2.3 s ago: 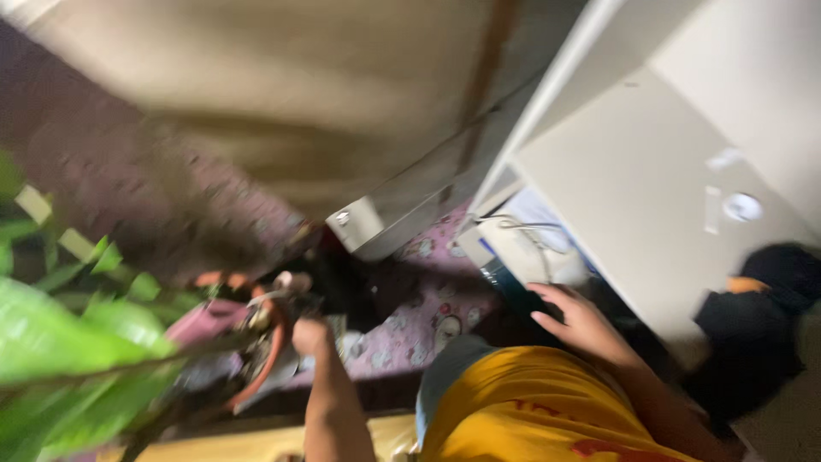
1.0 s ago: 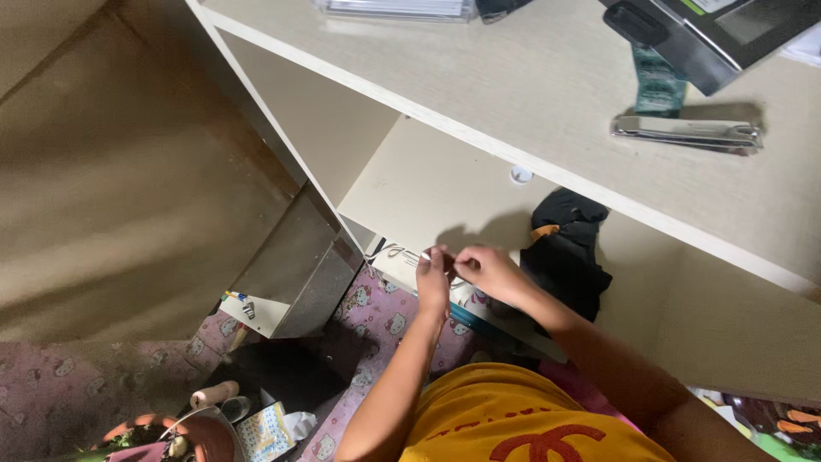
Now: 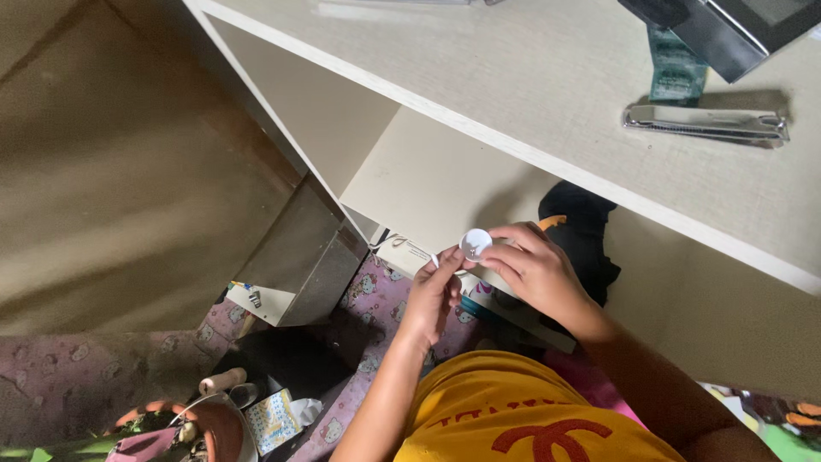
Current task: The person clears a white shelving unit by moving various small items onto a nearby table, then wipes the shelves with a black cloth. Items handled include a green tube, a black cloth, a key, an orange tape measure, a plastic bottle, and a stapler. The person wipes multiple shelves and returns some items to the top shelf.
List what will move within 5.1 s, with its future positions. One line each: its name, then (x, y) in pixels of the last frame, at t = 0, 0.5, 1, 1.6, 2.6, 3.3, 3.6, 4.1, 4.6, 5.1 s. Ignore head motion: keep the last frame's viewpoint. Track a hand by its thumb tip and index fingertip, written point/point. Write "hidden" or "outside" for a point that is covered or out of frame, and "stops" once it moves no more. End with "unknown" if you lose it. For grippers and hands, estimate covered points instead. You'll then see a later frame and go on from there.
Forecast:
white bottle cap: (476, 244) (472, 266) (456, 281) (412, 299) (356, 395) outside outside outside outside outside
small white stick: (435, 261) (428, 290) (416, 299) hidden (333, 415) outside outside outside hidden hidden
left hand: (455, 257)/(465, 249) (459, 279)/(469, 270) (447, 287)/(457, 285) (419, 297)/(437, 308) (370, 366)/(368, 365) (362, 413)/(371, 407) (355, 454)/(362, 441) outside outside/(242, 460) outside
right hand: (492, 263)/(488, 255) (483, 285)/(481, 268) (492, 262)/(482, 260) (460, 266)/(449, 268) (391, 354)/(388, 348) (365, 415)/(358, 407) (368, 425)/(361, 420) (366, 418)/(359, 412) (379, 368)/(372, 361) (379, 362)/(370, 355)

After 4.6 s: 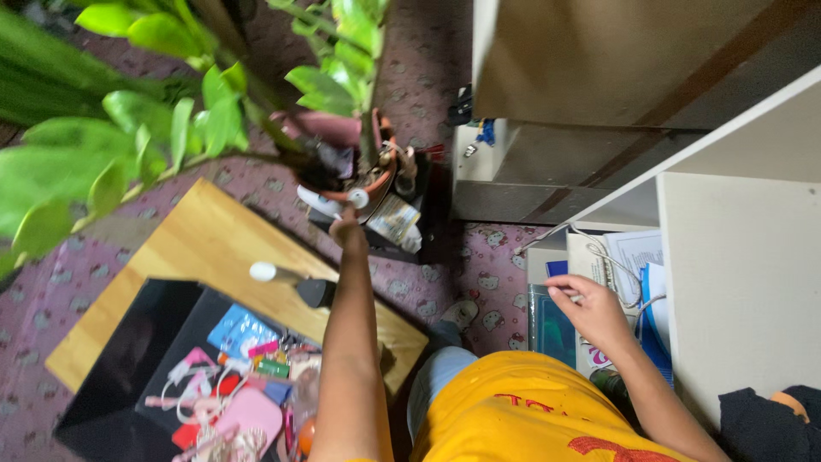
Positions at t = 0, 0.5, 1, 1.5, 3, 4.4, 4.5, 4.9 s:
black cloth with orange tag: (770, 426) (770, 426) (770, 426) (770, 426) (770, 426) (770, 426) (770, 426) (760, 448)
left hand: (349, 200)/(355, 210) (342, 192)/(346, 203) (365, 290)/(361, 289) (284, 360)/(283, 365) (320, 338)/(317, 345) (614, 263)/(603, 218) (658, 282)/(642, 229) (736, 286)/(730, 230)
right hand: (552, 295)/(547, 284) (555, 292)/(551, 280) (536, 287)/(532, 278) (535, 303)/(527, 292) (550, 318)/(545, 306) (765, 368)/(817, 362) (780, 392)/outside (762, 425)/(785, 418)

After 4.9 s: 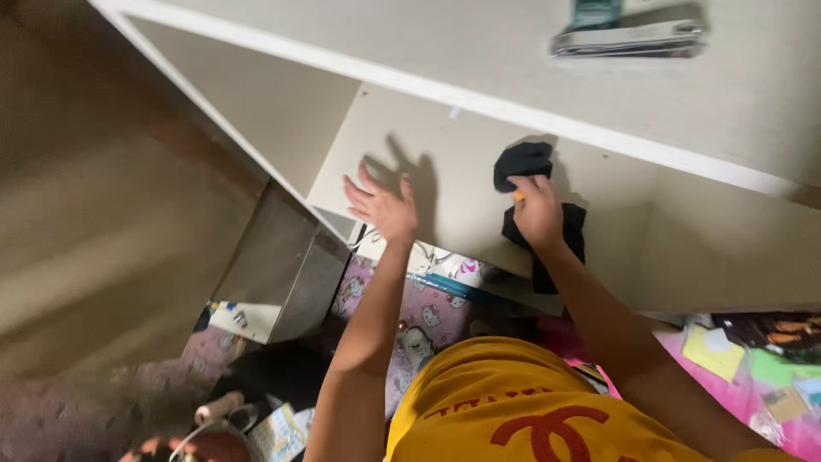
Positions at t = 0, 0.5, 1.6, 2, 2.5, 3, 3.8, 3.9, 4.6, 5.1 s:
black cloth with orange tag: (539, 205) (591, 257) (425, 169) (384, 163) (434, 227) (529, 232) (534, 220) (523, 221) (542, 201) (543, 225)
left hand: (405, 178)/(356, 167) (392, 177)/(358, 171) (276, 136)/(274, 154) (277, 137)/(272, 152) (270, 133)/(268, 150) (265, 140)/(270, 155) (546, 208)/(498, 179) (571, 219)/(519, 184) (619, 139)/(613, 120) (601, 224)/(606, 207)
right hand: (522, 197)/(520, 179) (582, 180)/(610, 171) (391, 101)/(393, 89) (366, 187)/(362, 182) (460, 207)/(463, 206) (510, 213)/(545, 184) (621, 277)/(661, 252) (698, 283)/(807, 278) (725, 234)/(742, 212) (714, 218)/(743, 200)

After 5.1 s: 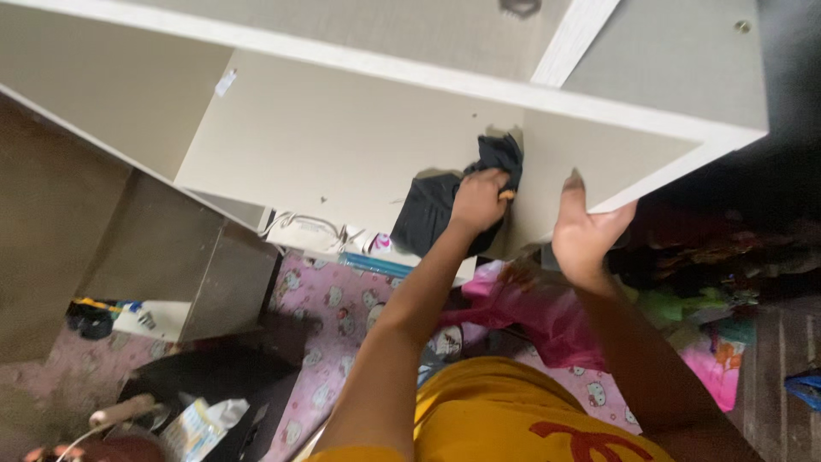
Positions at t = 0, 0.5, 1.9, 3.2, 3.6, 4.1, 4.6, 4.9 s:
black cloth with orange tag: (452, 203) (458, 245) (442, 179) (331, 190) (470, 182) (424, 192) (416, 158) (362, 167)
left hand: (503, 196)/(507, 178) (468, 206)/(473, 191) (323, 219)/(278, 218) (314, 280)/(290, 267) (216, 237)/(183, 249) (130, 133)/(126, 160) (135, 140)/(136, 167) (121, 135)/(129, 171)
right hand: (573, 181)/(594, 160) (577, 193)/(640, 171) (400, 147)/(399, 127) (342, 186)/(323, 163) (431, 189)/(459, 160) (443, 190)/(448, 172) (387, 172)/(392, 156) (356, 183)/(352, 167)

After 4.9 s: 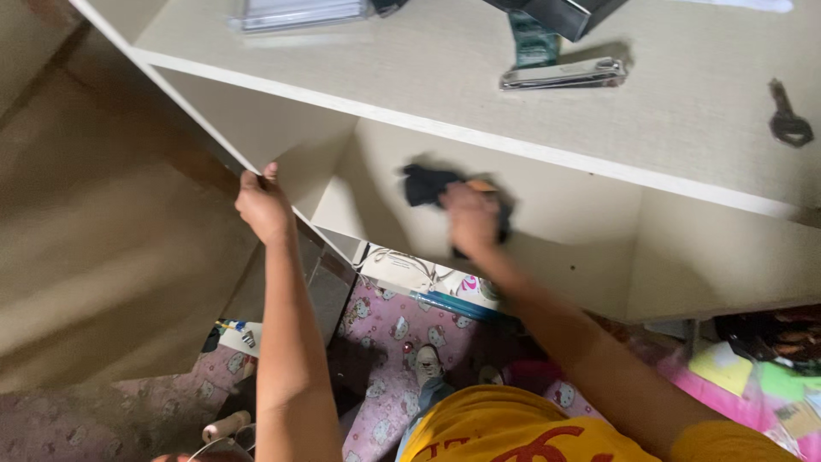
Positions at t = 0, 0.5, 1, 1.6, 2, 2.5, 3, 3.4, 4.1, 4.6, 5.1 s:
black cloth with orange tag: (455, 199) (527, 220) (583, 218) (595, 207) (608, 188) (463, 204) (588, 189) (492, 179) (564, 223) (590, 244) (367, 176)
left hand: (274, 161)/(272, 191) (271, 162)/(270, 187) (444, 211)/(404, 196) (449, 216)/(410, 197) (455, 222)/(416, 202) (452, 223)/(418, 204) (455, 222)/(418, 199) (403, 197)/(369, 173) (487, 191)/(454, 162) (596, 258)/(598, 234) (377, 168)/(358, 163)
right hand: (449, 213)/(445, 198) (506, 238)/(514, 221) (570, 226)/(585, 209) (593, 200)/(624, 181) (610, 172)/(645, 159) (466, 202)/(460, 184) (590, 179)/(610, 157) (478, 173)/(488, 150) (555, 199)/(573, 189) (752, 291)/outside (756, 255)/(783, 268)

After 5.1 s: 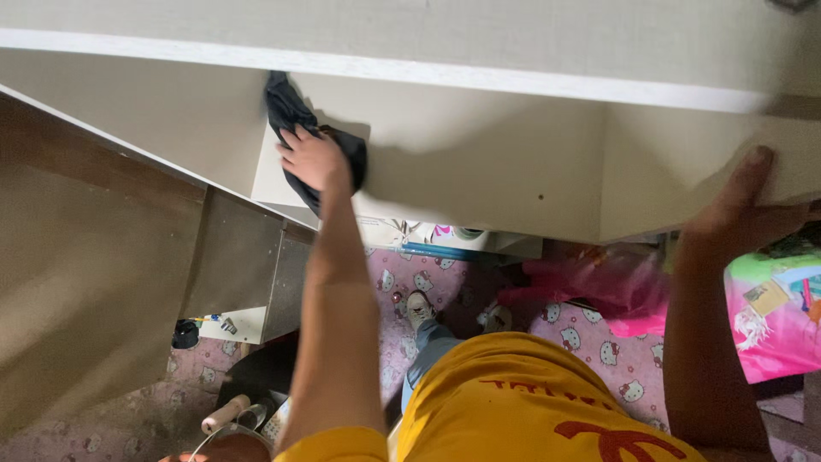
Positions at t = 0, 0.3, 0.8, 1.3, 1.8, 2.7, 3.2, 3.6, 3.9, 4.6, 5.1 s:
black cloth with orange tag: (314, 144) (516, 178) (403, 167) (312, 158) (299, 221) (525, 170) (467, 206) (625, 270) outside outside (778, 45)
left hand: (322, 133)/(300, 131) (559, 165)/(540, 136) (375, 94)/(357, 90) (307, 130)/(286, 139) (292, 222)/(290, 233) (465, 183)/(451, 158) (436, 186)/(411, 173) (422, 194)/(386, 175) (437, 190)/(392, 169) (447, 193)/(399, 174) (450, 191)/(402, 170)
right hand: (759, 159)/(790, 167) (746, 169)/(766, 176) (764, 206)/(801, 215) (732, 178)/(765, 177) (723, 178)/(740, 171) (541, 154)/(552, 129) (450, 229)/(457, 203) (640, 292)/(642, 263) outside outside outside

